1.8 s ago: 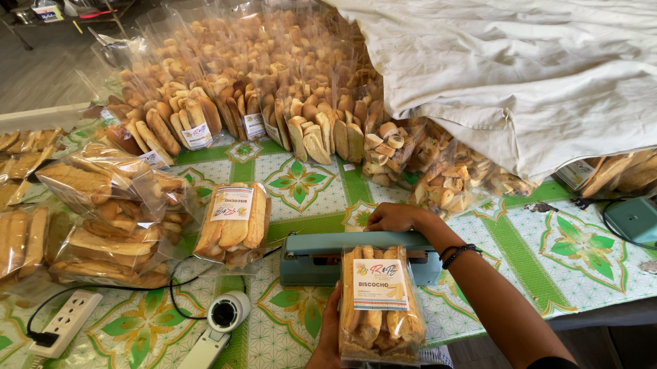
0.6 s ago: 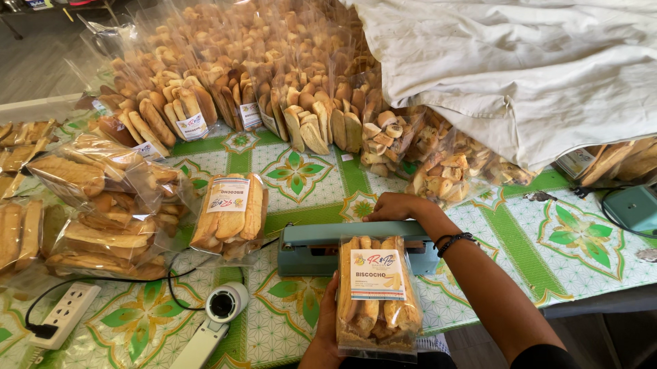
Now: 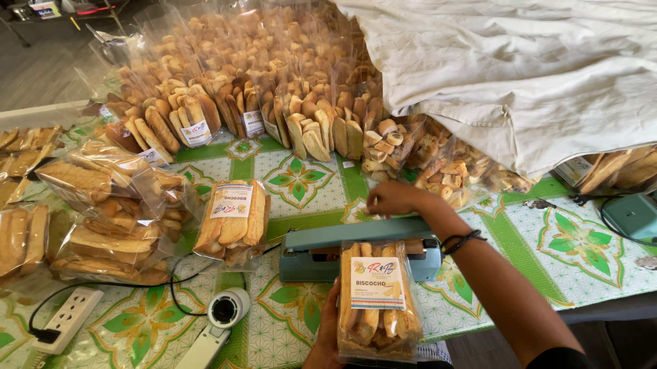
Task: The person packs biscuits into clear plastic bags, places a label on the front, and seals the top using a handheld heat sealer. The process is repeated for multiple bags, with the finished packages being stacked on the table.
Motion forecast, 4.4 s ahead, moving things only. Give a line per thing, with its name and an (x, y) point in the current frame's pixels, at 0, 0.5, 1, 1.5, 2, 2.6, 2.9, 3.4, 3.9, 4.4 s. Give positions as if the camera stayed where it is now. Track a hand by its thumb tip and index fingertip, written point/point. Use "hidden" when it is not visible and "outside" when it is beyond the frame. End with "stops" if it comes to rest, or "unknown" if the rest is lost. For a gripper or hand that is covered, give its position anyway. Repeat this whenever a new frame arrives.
labelled clear bag of golden biscuits: (378, 299) (374, 322) (367, 316) (360, 310) (332, 289) (258, 127) (232, 139) (224, 152) stops
labelled clear bag of pale long biscuits: (311, 131) (311, 131) (311, 131) (311, 131) (311, 131) (311, 131) (311, 131) (315, 125) (307, 177) (340, 298)
left hand: (337, 280)/(372, 279) (337, 325)/(357, 284) (363, 293)/(364, 287) (333, 288)/(335, 277) (318, 249)/(315, 259) (244, 117)/(240, 117) (255, 137)/(225, 115) (302, 94)/(299, 91) (236, 44)/(246, 55) (315, 245)/(323, 236)
right hand: (365, 212)/(370, 207) (385, 274)/(375, 264) (381, 301)/(375, 289) (398, 305)/(403, 300) (433, 331)/(443, 327) (406, 336)/(409, 338) (402, 337)/(404, 337) (400, 328)/(399, 324) (382, 333)/(373, 271) (355, 346)/(357, 271)

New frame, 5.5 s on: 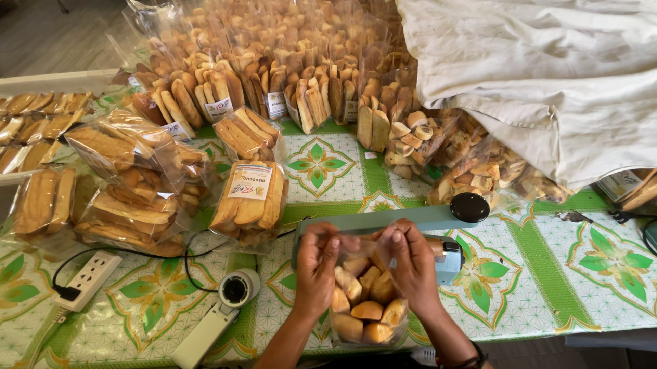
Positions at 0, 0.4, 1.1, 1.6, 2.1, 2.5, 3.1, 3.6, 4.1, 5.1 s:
labelled clear bag of pale long biscuits: (366, 297) (370, 305) (370, 307) (370, 303) (377, 310) (376, 311) (370, 304) (374, 308) (373, 307) (377, 303)
left hand: (336, 239)/(340, 235) (341, 263)/(353, 269) (348, 276)/(356, 273) (341, 269)/(361, 270) (344, 291)/(366, 291) (346, 277)/(368, 280) (354, 286)/(361, 274) (354, 269)/(366, 271) (352, 265)/(366, 274) (366, 278)/(339, 271)
right hand: (395, 237)/(387, 239) (388, 267)/(388, 267) (398, 284)/(395, 283) (388, 279)/(376, 272) (412, 298)/(391, 281) (400, 289)/(391, 284) (396, 286)/(387, 276) (396, 276)/(385, 273) (391, 280)/(382, 269) (401, 278)/(426, 257)

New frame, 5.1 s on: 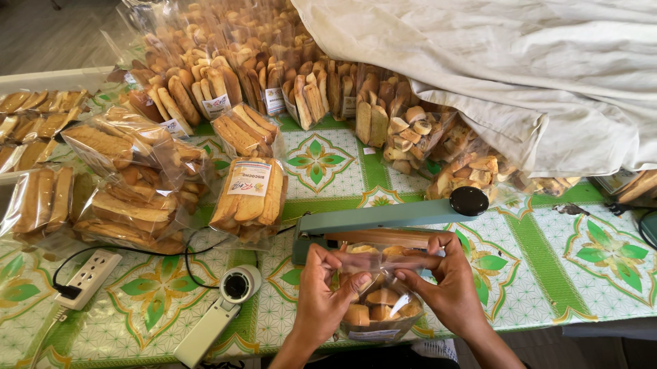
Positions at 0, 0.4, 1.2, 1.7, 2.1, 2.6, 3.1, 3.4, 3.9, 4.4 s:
labelled clear bag of pale long biscuits: (377, 297) (377, 296) (396, 324) (411, 310) (403, 294) (408, 294) (385, 297) stops
left hand: (366, 273)/(339, 266) (373, 284)/(347, 245) (337, 294)/(384, 300) (365, 292)/(394, 292) (360, 274)/(400, 275) (362, 276)/(394, 278) (344, 280)/(374, 281) (343, 279)/(376, 280) (342, 271)/(374, 269) (339, 280)/(365, 278)
right hand: (401, 273)/(426, 251) (387, 276)/(411, 246) (414, 265)/(410, 259) (420, 248)/(414, 236) (428, 240)/(409, 223) (419, 233)/(412, 223) (399, 205)/(400, 207) (385, 222)/(381, 226) (386, 220)/(384, 220) (383, 223)/(381, 226)

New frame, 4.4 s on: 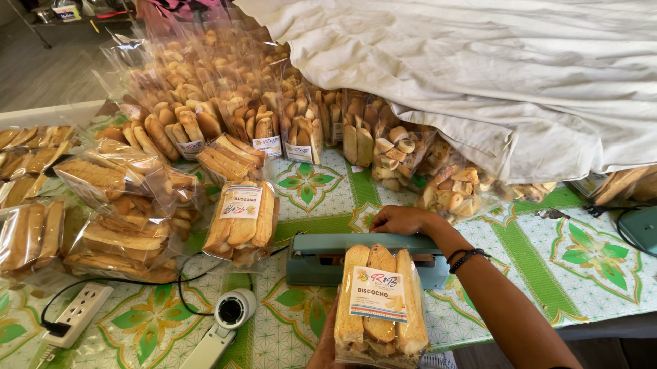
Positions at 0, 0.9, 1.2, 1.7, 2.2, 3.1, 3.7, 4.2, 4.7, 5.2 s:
labelled clear bag of pale long biscuits: (380, 302) (378, 303) (381, 302) (379, 301) (378, 301) (379, 309) (377, 315) (374, 314) (375, 317) (140, 342)
left hand: (334, 292)/(359, 289) (335, 293)/(357, 290) (335, 294)/(357, 290) (335, 291)/(354, 287) (335, 291)/(356, 288) (341, 293)/(364, 290) (344, 321)/(350, 259) (357, 298)/(357, 296) (348, 301)/(354, 309) (158, 317)/(162, 314)
right hand: (372, 234)/(372, 237) (373, 234)/(374, 231) (376, 233)/(377, 229) (374, 233)/(378, 228) (373, 232)/(377, 225) (364, 206)/(364, 189) (394, 290)/(388, 281) (406, 297)/(399, 285) (406, 326)/(422, 319) (429, 346)/(441, 340)

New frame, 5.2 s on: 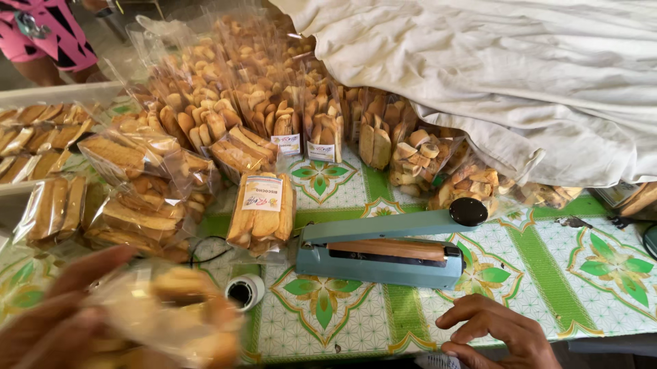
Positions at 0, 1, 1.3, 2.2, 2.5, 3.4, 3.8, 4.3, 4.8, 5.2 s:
labelled clear bag of pale long biscuits: (169, 318) (129, 297) stops
labelled clear bag of browned biscuits: (324, 133) (324, 133) (335, 136) (378, 308) (381, 292) (418, 310) (417, 310) (409, 305) stops
left hand: (185, 296)/(188, 294) (312, 124)/(308, 90) (315, 101)/(313, 96) (372, 297)/(362, 282) (388, 349)/(336, 249) (408, 353)/(376, 279) (403, 350)/(372, 277) (406, 349)/(367, 274) stops
right hand: (448, 347)/(460, 342) (422, 359)/(425, 350) (430, 354)/(427, 345) (393, 301)/(403, 285) (421, 297)/(411, 266) (423, 316)/(404, 290) (432, 305)/(444, 303) (413, 296)/(429, 323) (408, 335)/(417, 321) (405, 348)/(394, 305)

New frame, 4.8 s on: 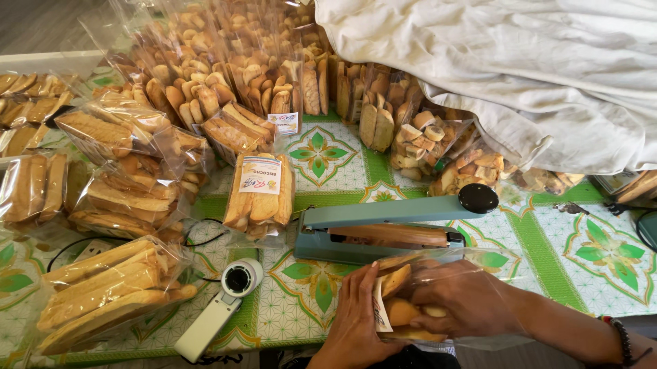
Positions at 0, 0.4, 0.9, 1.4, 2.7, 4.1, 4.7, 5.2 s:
labelled clear bag of browned biscuits: (416, 299) (414, 298) (413, 296) (416, 296) (430, 287) (394, 277) (394, 273) (396, 295)
left hand: (409, 340)/(373, 261) (406, 338)/(372, 260) (402, 343)/(372, 261) (408, 346)/(376, 260) (407, 336)/(369, 260) (373, 330)/(354, 236) (386, 317)/(361, 226) (390, 305)/(375, 235)
right hand: (416, 326)/(424, 310) (414, 339)/(401, 294) (422, 321)/(409, 298) (412, 335)/(404, 303) (453, 260)/(470, 277) (491, 317)/(471, 265) (436, 260)/(405, 234) (405, 243)/(398, 238)

